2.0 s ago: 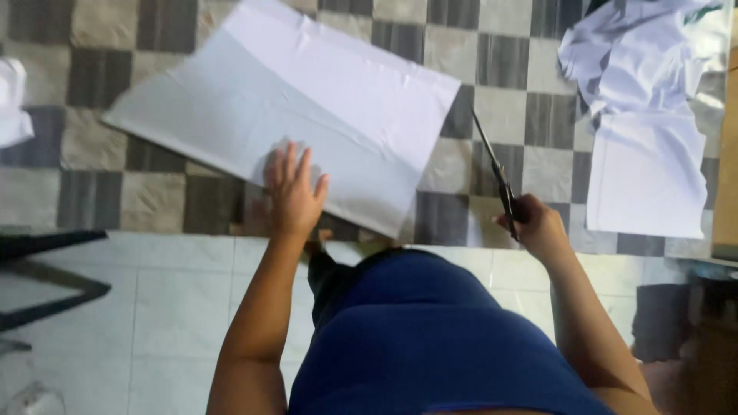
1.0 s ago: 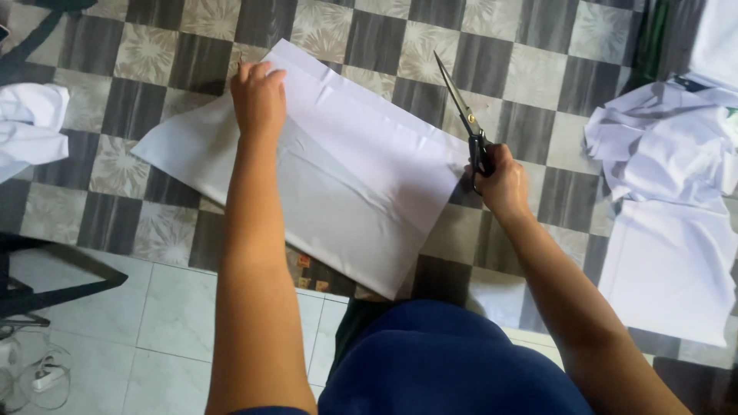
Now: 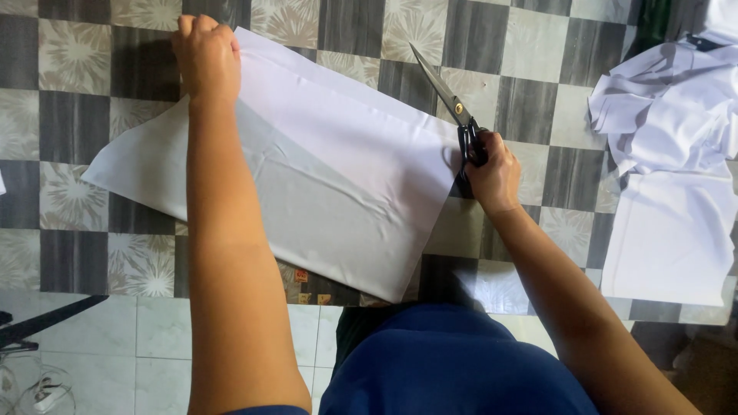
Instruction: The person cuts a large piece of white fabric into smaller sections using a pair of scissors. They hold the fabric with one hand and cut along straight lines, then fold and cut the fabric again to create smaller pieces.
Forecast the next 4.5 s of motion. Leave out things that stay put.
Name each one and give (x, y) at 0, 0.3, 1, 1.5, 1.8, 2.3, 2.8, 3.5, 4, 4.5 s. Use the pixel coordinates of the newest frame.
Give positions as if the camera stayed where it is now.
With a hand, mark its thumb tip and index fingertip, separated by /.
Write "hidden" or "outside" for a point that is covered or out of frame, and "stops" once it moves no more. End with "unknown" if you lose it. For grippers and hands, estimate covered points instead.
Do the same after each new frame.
black-handled scissors: (460, 111) (458, 104) (466, 101) (467, 99) (462, 102) (493, 165) (501, 220) (514, 252) (491, 244) (504, 234)
pale grey folded fabric: (283, 196) (283, 196) (283, 196) (283, 196) (283, 196) (251, 185) (280, 188) (301, 200) (301, 201) (290, 192)
white fabric piece: (346, 118) (346, 118) (350, 124) (352, 121) (350, 123) (350, 123) (368, 140) (382, 148) (374, 152) (359, 162)
left hand: (226, 50)/(233, 54) (225, 47)/(228, 47) (225, 47)/(231, 48) (232, 41)/(230, 39) (233, 43)/(224, 37) (333, 196)/(306, 166) (449, 252)/(431, 220) (428, 246)/(424, 245) (438, 247)/(430, 243) (437, 239)/(432, 244)
right hand: (473, 164)/(480, 138) (473, 159)/(479, 135) (479, 163)/(484, 134) (477, 158)/(486, 132) (470, 154)/(481, 137) (497, 208)/(515, 185) (529, 258)/(524, 238) (558, 278)/(551, 272) (535, 265)/(532, 265) (547, 249)/(510, 231)

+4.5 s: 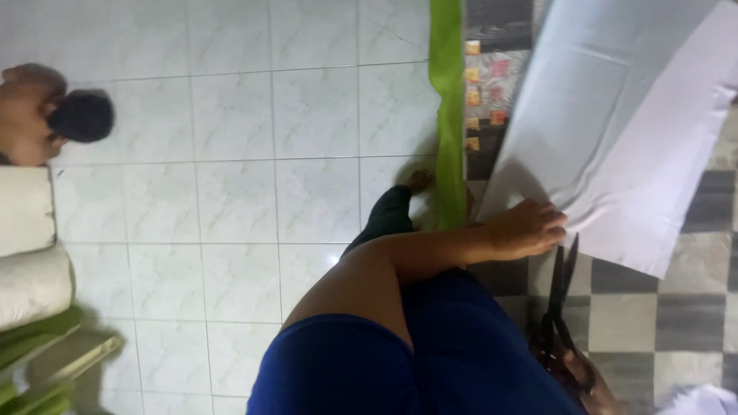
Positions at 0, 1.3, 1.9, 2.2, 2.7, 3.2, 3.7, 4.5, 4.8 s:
black-handled scissors: (555, 309) (558, 290) (552, 287) (540, 287) (538, 285) (550, 275) (554, 255) (565, 235) (573, 226)
pale grey folded fabric: (582, 86) (533, 124) (533, 120) (533, 113) (533, 108) (540, 101) (534, 106) (545, 61) (545, 61)
white fabric piece: (669, 144) (610, 192) (608, 193) (606, 188) (603, 190) (610, 187) (610, 188) (612, 174) (612, 174)
left hand: (554, 241)/(553, 236) (552, 238)/(552, 236) (554, 239)/(556, 237) (554, 236)/(553, 236) (555, 236)/(554, 235) (554, 236)/(556, 234) (554, 235)/(553, 233) (518, 92)/(543, 66) (522, 61)/(550, 27)
right hand: (568, 349)/(549, 315) (546, 325)/(546, 325) (536, 320)/(533, 320) (524, 315)/(519, 310) (521, 312)/(517, 312) (531, 301)/(521, 305) (536, 282)/(528, 290) (543, 261)/(537, 271) (551, 250)/(542, 261)

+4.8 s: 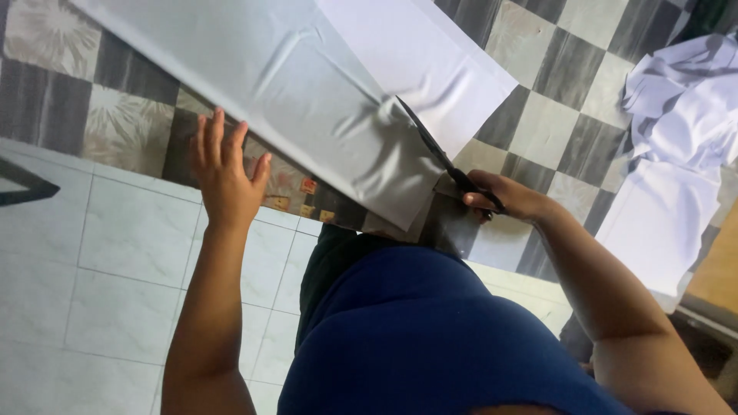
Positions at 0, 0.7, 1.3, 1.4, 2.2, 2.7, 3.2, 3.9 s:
black-handled scissors: (445, 160) (447, 162) (444, 158) (443, 158) (426, 137) (423, 134) (477, 160) (455, 98)
white fabric piece: (409, 52) (409, 52) (409, 52) (409, 52) (409, 52) (409, 52) (409, 52) (398, 35)
left hand: (269, 155)/(244, 127) (236, 125)/(204, 86) (236, 122)/(203, 83) (235, 121)/(203, 82) (235, 120)/(202, 80) (235, 117)/(201, 79) (283, 137)/(276, 112) (406, 222)/(434, 175)
right hand: (460, 196)/(465, 199) (459, 201)/(467, 197) (460, 201)/(466, 197) (457, 198)/(461, 195) (443, 180)/(444, 174) (436, 180)/(442, 176) (496, 204)/(488, 189) (458, 153)/(488, 106)

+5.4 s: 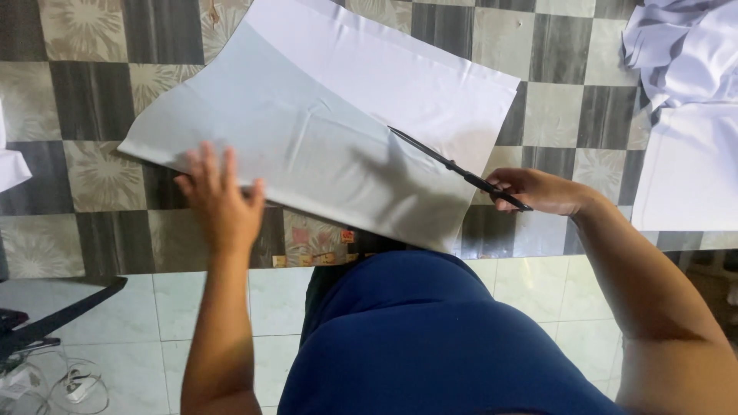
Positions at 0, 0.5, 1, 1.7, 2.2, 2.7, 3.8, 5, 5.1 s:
black-handled scissors: (453, 166) (439, 158) (434, 155) (427, 152) (413, 144) (411, 145) (388, 130) (363, 115) (362, 115)
left hand: (261, 184)/(231, 149) (189, 182)/(144, 160) (186, 183)/(154, 158) (187, 183)/(155, 159) (186, 183)/(156, 159) (187, 182)/(157, 158) (187, 182)/(157, 159) (186, 181)/(149, 162) (187, 183)/(149, 162)
right hand: (486, 205)/(482, 195) (475, 196)/(467, 188) (469, 193)/(462, 186) (464, 191)/(456, 184) (448, 180)/(447, 174) (447, 186)/(439, 175) (419, 168)/(419, 162) (389, 145)/(396, 144) (389, 144)/(394, 145)

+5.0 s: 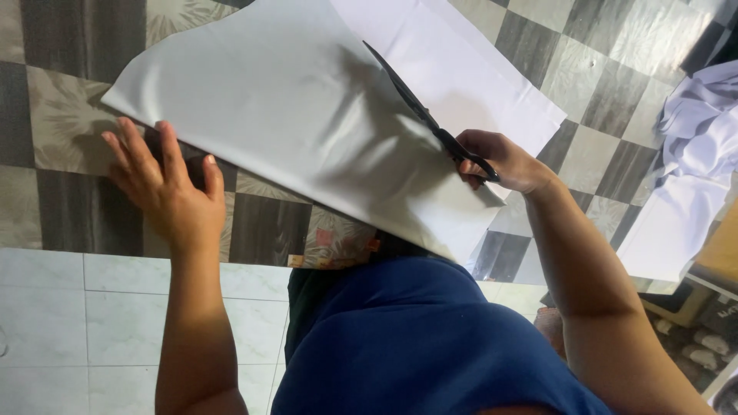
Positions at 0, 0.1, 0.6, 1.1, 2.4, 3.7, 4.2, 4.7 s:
black-handled scissors: (431, 122) (431, 123) (429, 119) (425, 111) (410, 103) (384, 90) (385, 86) (374, 71)
right hand: (458, 167)/(455, 161) (460, 167)/(454, 162) (453, 162)/(450, 161) (453, 162)/(456, 152) (429, 150)/(432, 147) (395, 138)/(402, 143) (402, 136)/(409, 140) (391, 128)/(401, 129)

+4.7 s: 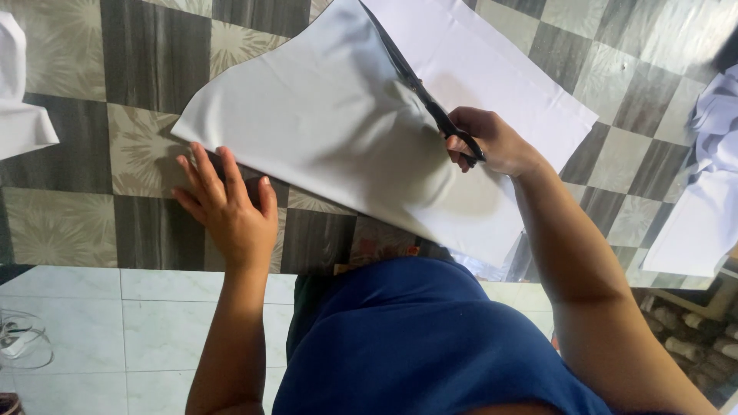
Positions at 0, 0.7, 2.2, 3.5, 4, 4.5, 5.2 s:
black-handled scissors: (420, 89) (417, 85) (611, 144) (603, 253) (586, 220) (603, 206) (606, 210)
white fabric piece: (484, 71) (484, 71) (484, 71) (545, 99) (545, 101) stops
left hand: (264, 180)/(225, 149) (264, 179)/(226, 149) (307, 182)/(299, 148) (530, 151)/(541, 142) (521, 149)/(533, 137) (525, 153)/(536, 141) (586, 168)/(586, 168)
right hand: (439, 142)/(444, 141) (431, 135)/(437, 135) (575, 187)/(598, 184) (606, 278)/(588, 277) (580, 242)/(569, 242) (599, 230)/(580, 232) (602, 233)/(584, 237)

